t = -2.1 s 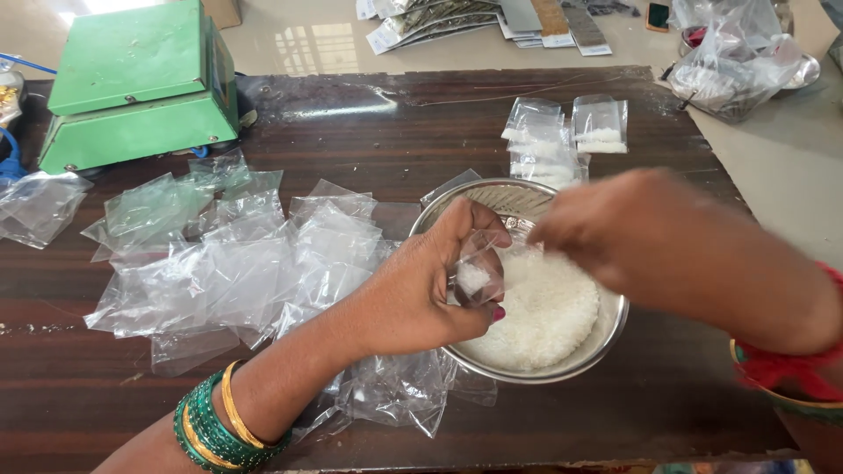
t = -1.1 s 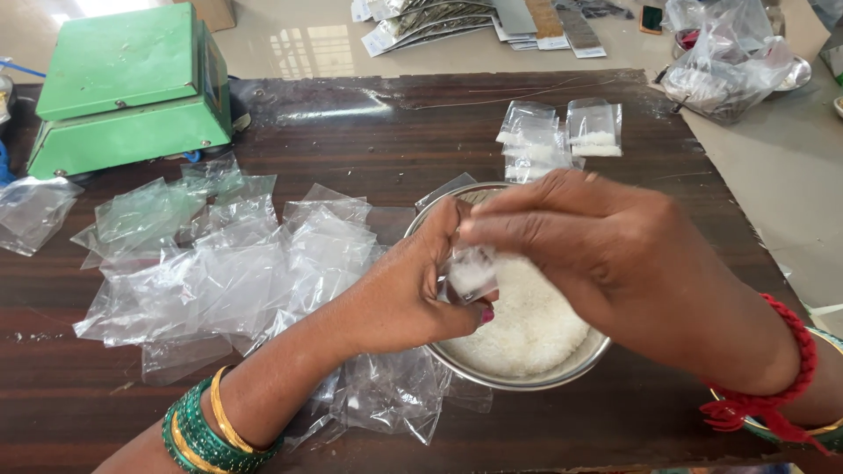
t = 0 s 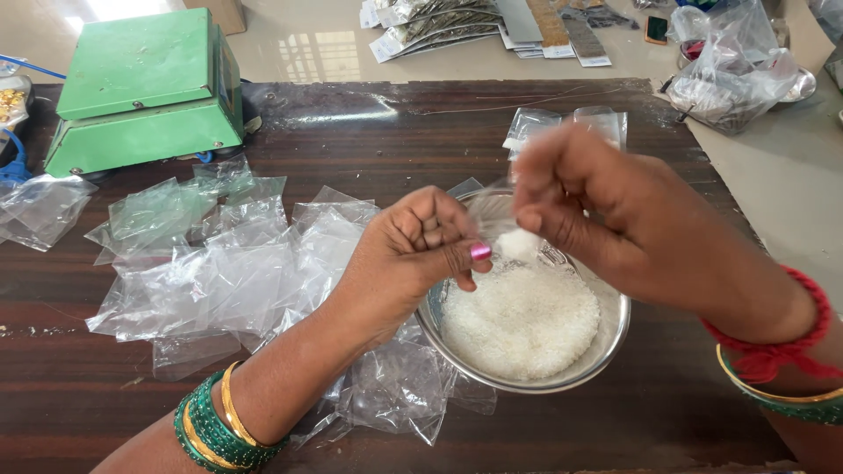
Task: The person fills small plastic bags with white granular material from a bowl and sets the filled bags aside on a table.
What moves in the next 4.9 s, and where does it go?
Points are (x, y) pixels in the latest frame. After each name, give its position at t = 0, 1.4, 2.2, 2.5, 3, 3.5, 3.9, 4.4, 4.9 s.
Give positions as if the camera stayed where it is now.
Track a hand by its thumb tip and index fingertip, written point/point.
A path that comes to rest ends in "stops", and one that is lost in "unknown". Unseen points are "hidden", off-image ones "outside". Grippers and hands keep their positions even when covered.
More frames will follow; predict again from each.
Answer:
small clear plastic bag: (503, 226) (487, 213) (498, 222) (484, 222) (477, 219) (470, 230) (471, 226) (663, 130) (604, 157)
left hand: (478, 247)/(472, 235) (465, 224)/(466, 222) (454, 213)/(449, 207) (455, 217)/(448, 197) (475, 249)/(462, 250) (463, 226)/(449, 234) (443, 224)/(431, 224) (359, 190)/(358, 190) (374, 232)/(383, 220)
right hand: (525, 216)/(528, 191) (487, 232)/(475, 224) (530, 217)/(511, 193) (535, 199)/(514, 186) (495, 215)/(485, 217) (494, 223)/(483, 226) (494, 224)/(476, 227) (668, 119)/(668, 111) (638, 141)/(677, 98)

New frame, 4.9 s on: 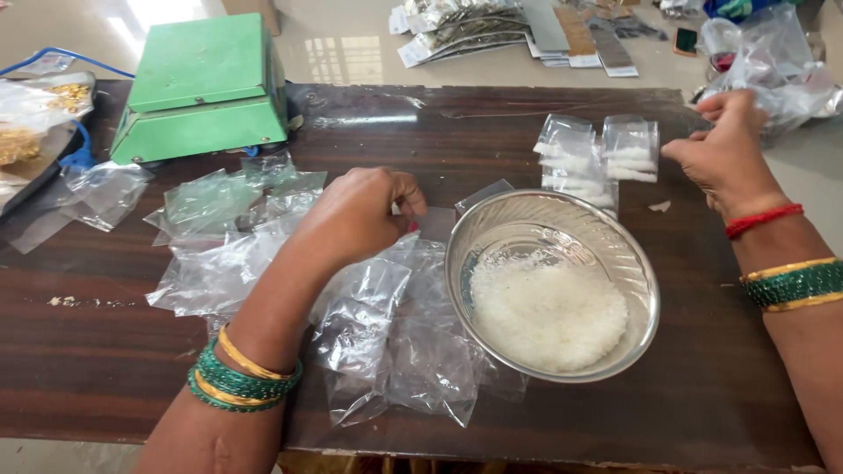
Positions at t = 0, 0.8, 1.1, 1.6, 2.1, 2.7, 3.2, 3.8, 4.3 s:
small clear plastic bag: (429, 232) (432, 163) (510, 199) (499, 246) (502, 253) (500, 261) (505, 253) (497, 246) (507, 250)
left hand: (407, 220)/(416, 209) (426, 153)/(407, 155) (507, 227)/(497, 221) (507, 248)/(471, 253) (495, 241)/(480, 246) (500, 293)/(544, 207) (502, 275)/(522, 215) (509, 275)/(518, 218) (520, 289)/(520, 226)
right hand: (665, 146)/(706, 105) (529, 207)/(527, 179) (536, 203)/(525, 204) (519, 235)/(500, 227) (536, 303)/(539, 293) (524, 297)/(495, 278) (574, 264)/(555, 260) (545, 332)/(534, 329) (568, 238)/(548, 215)

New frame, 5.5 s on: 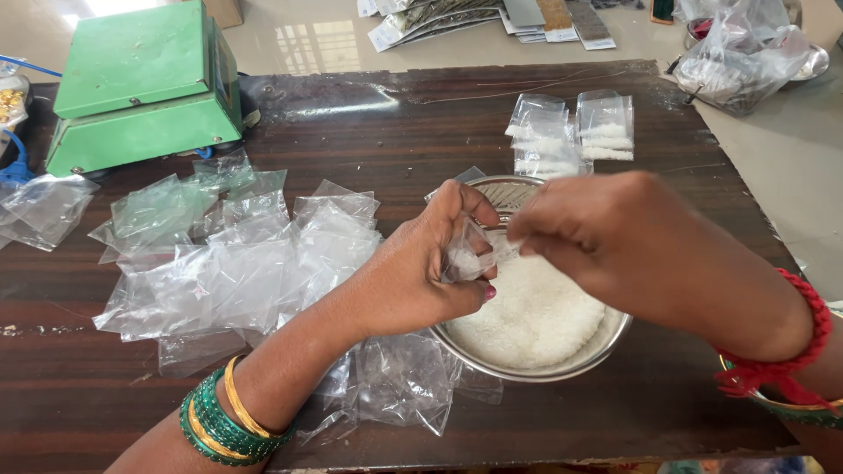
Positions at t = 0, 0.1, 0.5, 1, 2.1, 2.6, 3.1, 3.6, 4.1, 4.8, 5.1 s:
small clear plastic bag: (472, 253) (472, 253) (475, 252) (475, 229) (471, 182) (460, 182) (473, 200) (472, 215) (500, 215) (613, 145) (614, 157)
left hand: (490, 295)/(490, 220) (488, 295)/(489, 219) (489, 295)/(487, 218) (493, 254)/(502, 236) (441, 192)/(422, 195) (434, 184)/(424, 194) (444, 200)/(427, 213) (474, 232)/(477, 226) (486, 244)/(472, 229) (345, 217)/(355, 208) (392, 224)/(358, 224)
right hand: (530, 248)/(517, 231) (525, 235)/(502, 209) (526, 233)/(481, 218) (521, 255)/(509, 236) (494, 221)/(488, 229) (506, 234)/(511, 215) (512, 200)/(514, 198) (494, 230)/(488, 213) (533, 187)/(517, 200) (624, 133)/(628, 132) (670, 89)/(683, 39)

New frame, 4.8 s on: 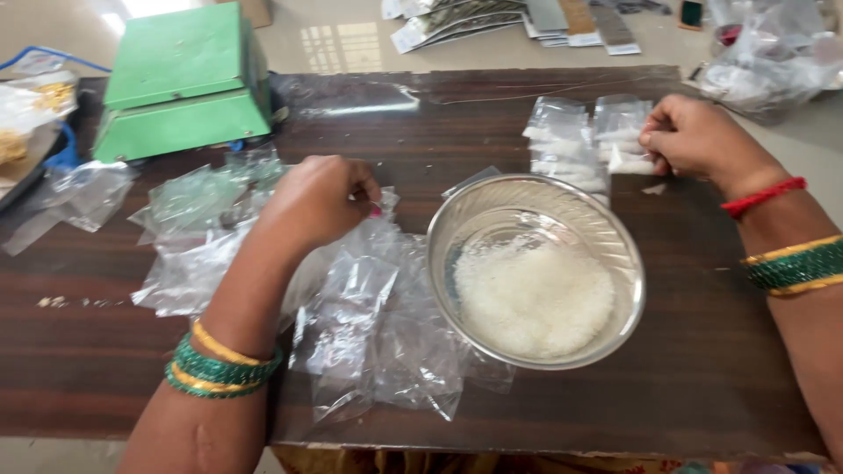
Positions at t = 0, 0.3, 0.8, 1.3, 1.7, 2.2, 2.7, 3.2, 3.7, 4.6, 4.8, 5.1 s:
small clear plastic bag: hidden hidden hidden (358, 241) (381, 182) (480, 215) (496, 194) (506, 197) (478, 216) (496, 241) (479, 230) (488, 250)
left hand: (365, 207)/(374, 199) (410, 215)/(377, 215) (348, 224)/(361, 226) (358, 230)/(361, 244) (394, 155)/(360, 154) (477, 203)/(464, 197) (506, 226)/(469, 194) (503, 228)/(500, 218) (502, 243)/(469, 241) (495, 253)/(467, 254) (514, 294)/(490, 195) (493, 279)/(521, 203)
right hand: (643, 137)/(646, 136) (688, 93)/(702, 44) (575, 155)/(553, 155) (542, 203)/(513, 207) (527, 226)/(500, 223) (502, 223)/(492, 216) (516, 208)/(549, 218) (511, 217)/(519, 233) (522, 221)/(494, 203) (544, 277)/(510, 254) (548, 269)/(475, 246) (524, 301)/(469, 272)

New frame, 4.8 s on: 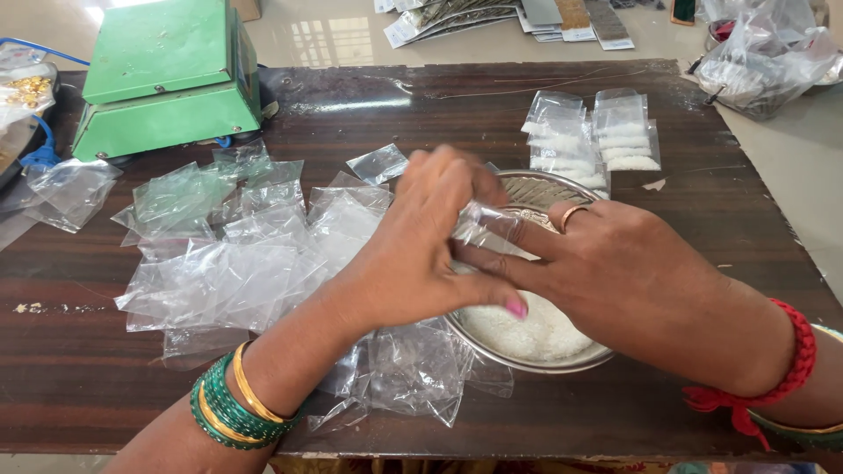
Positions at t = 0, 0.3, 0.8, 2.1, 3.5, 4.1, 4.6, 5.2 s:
small clear plastic bag: (482, 234) (491, 255) (481, 253) (488, 247) (483, 243) (467, 202) (483, 203) (499, 218)
left hand: (520, 301)/(495, 199) (496, 284)/(525, 206) (505, 277)/(523, 209) (509, 273)/(511, 197) (499, 278)/(495, 185) (454, 167)/(464, 191) (497, 221)/(494, 177) (498, 225)/(490, 203)
right hand: (553, 274)/(477, 250) (529, 308)/(473, 279) (581, 257)/(562, 246) (532, 250)/(513, 222) (534, 250)/(503, 224) (523, 230)/(525, 194) (535, 208)/(510, 206) (527, 204)/(502, 213)

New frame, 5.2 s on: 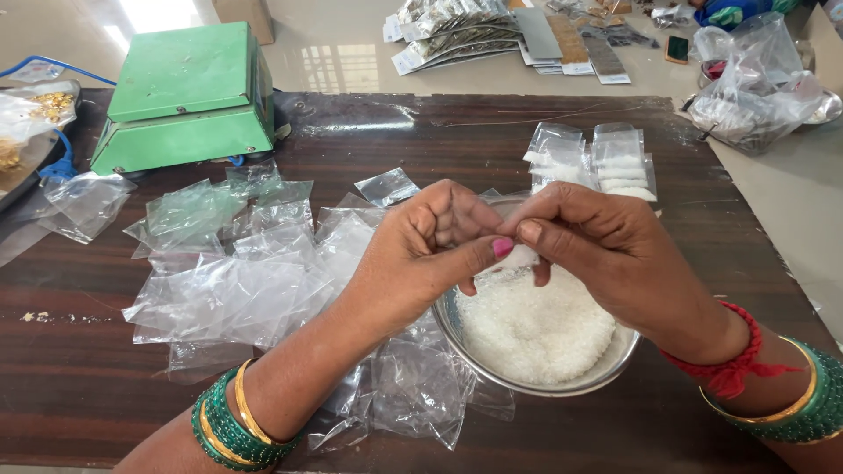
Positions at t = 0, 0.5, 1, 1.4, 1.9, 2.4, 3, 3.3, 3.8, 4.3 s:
small clear plastic bag: (503, 244) (611, 163) (627, 198) stops
small clear plastic bag: hidden hidden hidden hidden (408, 275) (402, 188) (483, 249) (504, 229) (493, 297) (498, 274)
left hand: (502, 250)/(494, 229) (482, 228)/(465, 203) (429, 188)/(416, 162) (399, 253)/(413, 251) (390, 272)/(409, 236) (375, 146)/(358, 157) (489, 235)/(470, 191) (502, 255)/(495, 202) (504, 291)/(475, 290) (486, 269)/(487, 246)
right hand: (530, 231)/(505, 239) (633, 151)/(621, 149) (651, 179)/(654, 159) (520, 286)/(498, 279) (515, 301)/(494, 291) (510, 278)/(493, 261) (508, 271)/(512, 194) (546, 218)/(541, 199) (510, 268)/(481, 260) (528, 329)/(525, 304)

